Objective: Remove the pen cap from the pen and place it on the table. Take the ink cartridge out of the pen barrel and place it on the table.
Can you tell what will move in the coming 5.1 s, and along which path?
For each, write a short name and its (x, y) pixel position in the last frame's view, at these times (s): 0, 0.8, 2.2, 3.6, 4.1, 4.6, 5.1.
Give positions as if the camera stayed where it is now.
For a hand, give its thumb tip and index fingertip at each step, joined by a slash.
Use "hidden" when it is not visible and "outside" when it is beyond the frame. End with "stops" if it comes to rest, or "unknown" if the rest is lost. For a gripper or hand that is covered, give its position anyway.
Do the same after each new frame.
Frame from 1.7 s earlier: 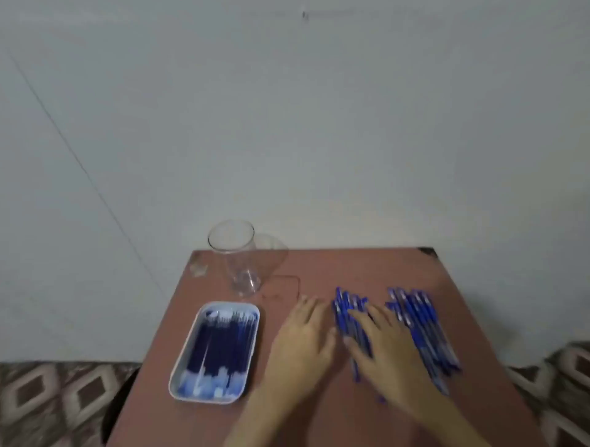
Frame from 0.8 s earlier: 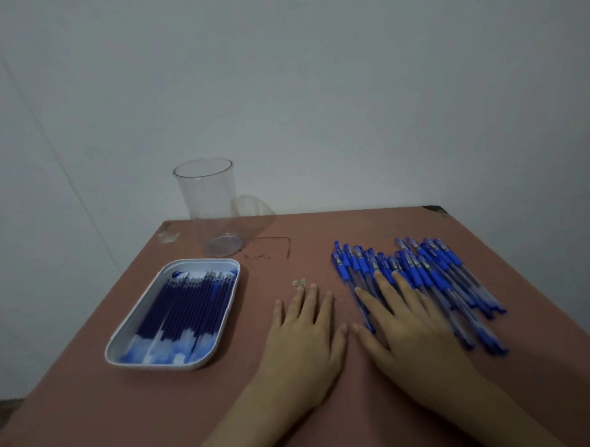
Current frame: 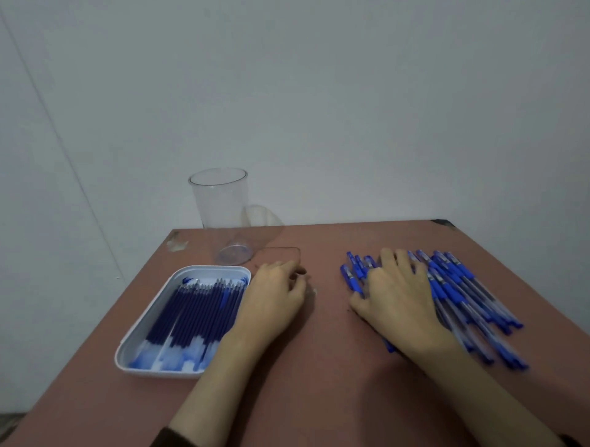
clear pen with blue grip: hidden (344, 269) (456, 296) (335, 267) (347, 268) (357, 273) (375, 262)
clear pen cap with blue clip: hidden (320, 258) (335, 310) (339, 332) stops
small metal pen tip cone: hidden hidden hidden (317, 250) (328, 258) (321, 267) (328, 311)
blue ink cartridge: hidden hidden hidden hidden hidden (332, 270) (348, 255)
left hand: (301, 273)/(306, 270) (312, 251)/(308, 246) (335, 303)/(334, 298) (337, 253)/(330, 252) (327, 259)/(326, 238) (320, 254)/(325, 267) (327, 317)/(340, 298)
right hand: (355, 284)/(369, 293) (347, 276)/(338, 267) (383, 275)/(386, 264) (328, 267)/(314, 273) (336, 271)/(331, 266) (350, 277)/(344, 268) (364, 265)/(361, 256)

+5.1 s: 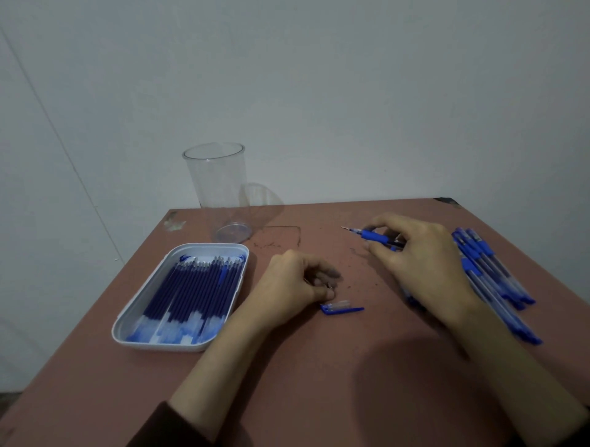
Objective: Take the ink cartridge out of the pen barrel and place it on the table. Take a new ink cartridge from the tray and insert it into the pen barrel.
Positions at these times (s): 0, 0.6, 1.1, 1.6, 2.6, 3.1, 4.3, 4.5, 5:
clear pen with blue grip: (378, 238) (361, 250) (374, 245) (380, 243) (360, 253) (359, 253) (359, 249) (360, 250) (385, 255)
blue ink cartridge: (350, 229) (338, 252) (338, 244) (330, 244) stops
blue ink cartridge: hidden hidden hidden hidden hidden (215, 282) (290, 226) (291, 226) (342, 185)
left hand: (328, 293)/(341, 275) (335, 254)/(336, 244) (310, 244)/(317, 237) (297, 241)/(305, 243) (225, 284)/(204, 289) (223, 277)/(207, 283) (297, 224)/(291, 219) (299, 223)/(292, 217) (333, 255)/(337, 243)
right hand: (367, 241)/(363, 232) (353, 255)/(346, 249) (369, 248)/(362, 243) (376, 243)/(368, 236) (351, 257)/(347, 248) (350, 258)/(346, 250) (344, 252)/(339, 242) (344, 251)/(341, 241) (360, 222)/(353, 218)

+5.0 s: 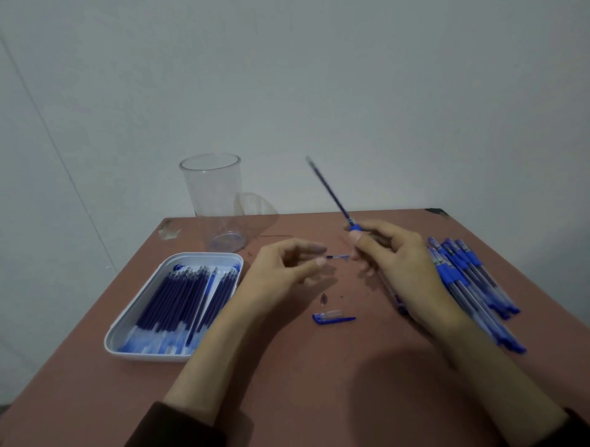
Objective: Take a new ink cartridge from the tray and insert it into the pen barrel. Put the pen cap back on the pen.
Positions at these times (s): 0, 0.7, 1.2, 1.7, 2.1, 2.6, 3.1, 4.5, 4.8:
clear pen with blue grip: (376, 265) (356, 252) (350, 256) (331, 247) (334, 239) (338, 261) (363, 244) (311, 245) (157, 79)
clear pen cap with blue clip: (332, 318) (332, 318) (332, 318) (332, 318) (332, 318) (332, 318) (335, 309) (286, 217) (116, 31)
small metal pen tip cone: (324, 300) (311, 239) (317, 246) (322, 239) (324, 228) (322, 242) (338, 231) hidden hidden
blue ink cartridge: (335, 197) (327, 242) (325, 248) hidden hidden hidden hidden hidden hidden
left hand: (326, 265)/(330, 253) (310, 241)/(314, 235) (316, 245)/(319, 238) (322, 237)/(318, 222) (328, 234)/(330, 230) (327, 239)/(339, 239) (338, 311)/(337, 302) (295, 231)/(289, 214) (153, 75)/(135, 59)
right hand: (352, 233)/(345, 229) (343, 254)/(337, 249) (335, 258)/(329, 249) (327, 250)/(325, 249) (332, 242)/(326, 241) (331, 251)/(326, 262) (352, 245)/(348, 239) (320, 265)/(309, 233) (317, 270)/(312, 232)

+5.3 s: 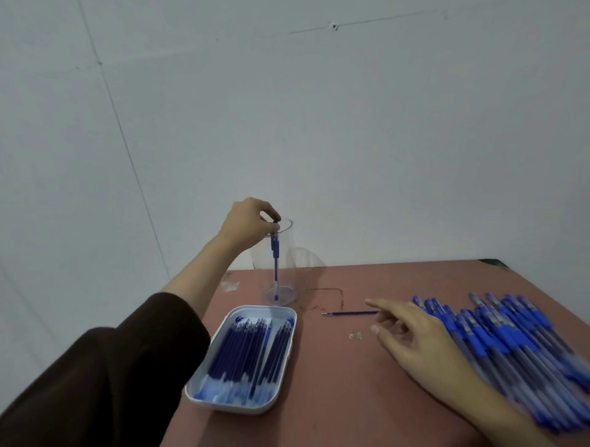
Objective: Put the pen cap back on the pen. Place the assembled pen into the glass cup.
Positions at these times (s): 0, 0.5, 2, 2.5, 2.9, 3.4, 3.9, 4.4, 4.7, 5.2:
clear pen cap with blue clip: (275, 229) (278, 243) stops
clear pen with blue grip: hidden hidden hidden hidden (473, 290) (393, 325) (402, 325) (409, 305) (393, 327) (370, 309)
clear pen cap with blue clip: hidden hidden hidden hidden (453, 277) (365, 318) (373, 320) (396, 391) stops
small metal pen tip cone: hidden hidden hidden hidden hidden hidden hidden (383, 291) (368, 291) (356, 298)
left hand: (276, 223)/(280, 219) (275, 220)/(281, 221) (366, 319)/(369, 310) (363, 320)/(368, 310) (360, 317)/(370, 311) (349, 300)/(357, 291) (361, 311)/(365, 306) (402, 376)/(395, 372) (368, 298)/(384, 299) (365, 299)/(365, 293)
right hand: (372, 329)/(362, 301) (378, 326)/(364, 304) (499, 314)/(514, 323) (489, 312)/(508, 320) (455, 274)/(465, 274) (368, 316)/(370, 318) (368, 320)/(369, 304) (395, 301)/(386, 288) (379, 304)/(367, 321) (365, 313)/(359, 309)

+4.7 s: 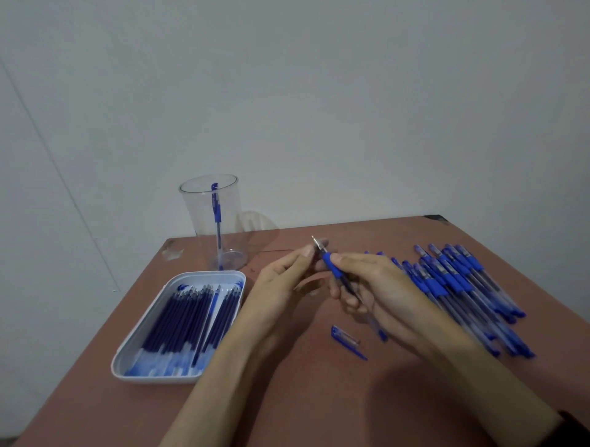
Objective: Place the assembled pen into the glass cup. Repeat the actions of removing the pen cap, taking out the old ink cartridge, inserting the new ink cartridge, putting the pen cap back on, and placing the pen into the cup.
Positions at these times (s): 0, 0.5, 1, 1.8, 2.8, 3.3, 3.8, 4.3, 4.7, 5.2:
clear pen with blue grip: (343, 278) (320, 263) (335, 267) (354, 257) (351, 271) (364, 261) (360, 262) (344, 272) stops
small metal pen tip cone: (318, 244) (305, 252) (314, 255) (327, 311) stops
blue ink cartridge: hidden hidden hidden (329, 245) (313, 274) (301, 256) (313, 268) (307, 271) stops
left hand: (318, 251)/(335, 252) (315, 252)/(316, 247) (308, 250)/(303, 234) (331, 317)/(336, 301) (304, 271)/(312, 263) (277, 256)/(284, 254) (293, 265)/(298, 263) (238, 266)/(237, 267) (225, 307)/(201, 312) (221, 267)/(214, 281)
right hand: (329, 257)/(318, 275) (315, 267)/(309, 264) (323, 268)/(321, 265) (339, 257)/(340, 253) (347, 274)/(337, 271) (353, 262)/(348, 255) (350, 263)/(346, 256) (337, 275)/(332, 269) (335, 279)/(331, 271) (333, 280)/(330, 271)

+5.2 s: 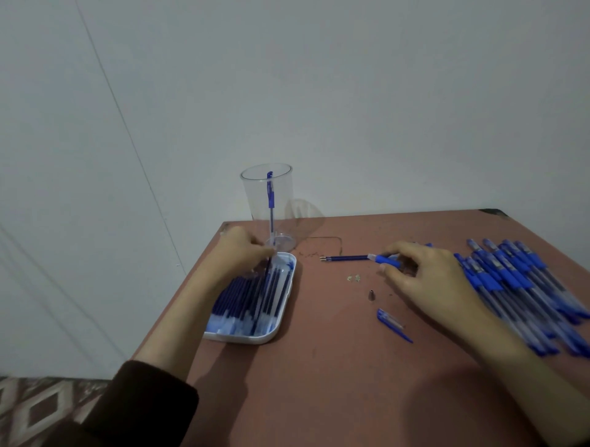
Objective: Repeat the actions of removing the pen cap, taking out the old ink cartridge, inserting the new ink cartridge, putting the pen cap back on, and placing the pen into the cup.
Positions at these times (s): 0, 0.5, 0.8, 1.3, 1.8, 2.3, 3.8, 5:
clear pen with blue grip: (390, 262) (398, 253) (397, 256) (393, 239) (402, 233) (396, 251) (378, 247) (401, 253)
clear pen cap with blue clip: (393, 324) (393, 324) (393, 324) (393, 324) (393, 324) (393, 324) (393, 324) (352, 252)
small metal pen tip cone: (372, 295) (372, 295) (372, 295) (372, 295) (356, 281) (357, 240) (363, 234) hidden
blue ink cartridge: (265, 281) (332, 235) (335, 236) (379, 228) (392, 222) (371, 242) hidden hidden
left hand: (276, 248)/(269, 260) (316, 226)/(311, 225) (318, 226)/(313, 224) (375, 250)/(374, 237) (369, 262)/(372, 256) (357, 244)/(360, 236) (371, 237)/(378, 235) (363, 253)/(366, 243)
right hand: (381, 266)/(378, 258) (389, 255)/(384, 249) (390, 258)/(383, 252) (389, 243)/(383, 236) (399, 236)/(395, 232) (386, 251)/(380, 244) (376, 248)/(367, 244) (395, 255)/(386, 249)

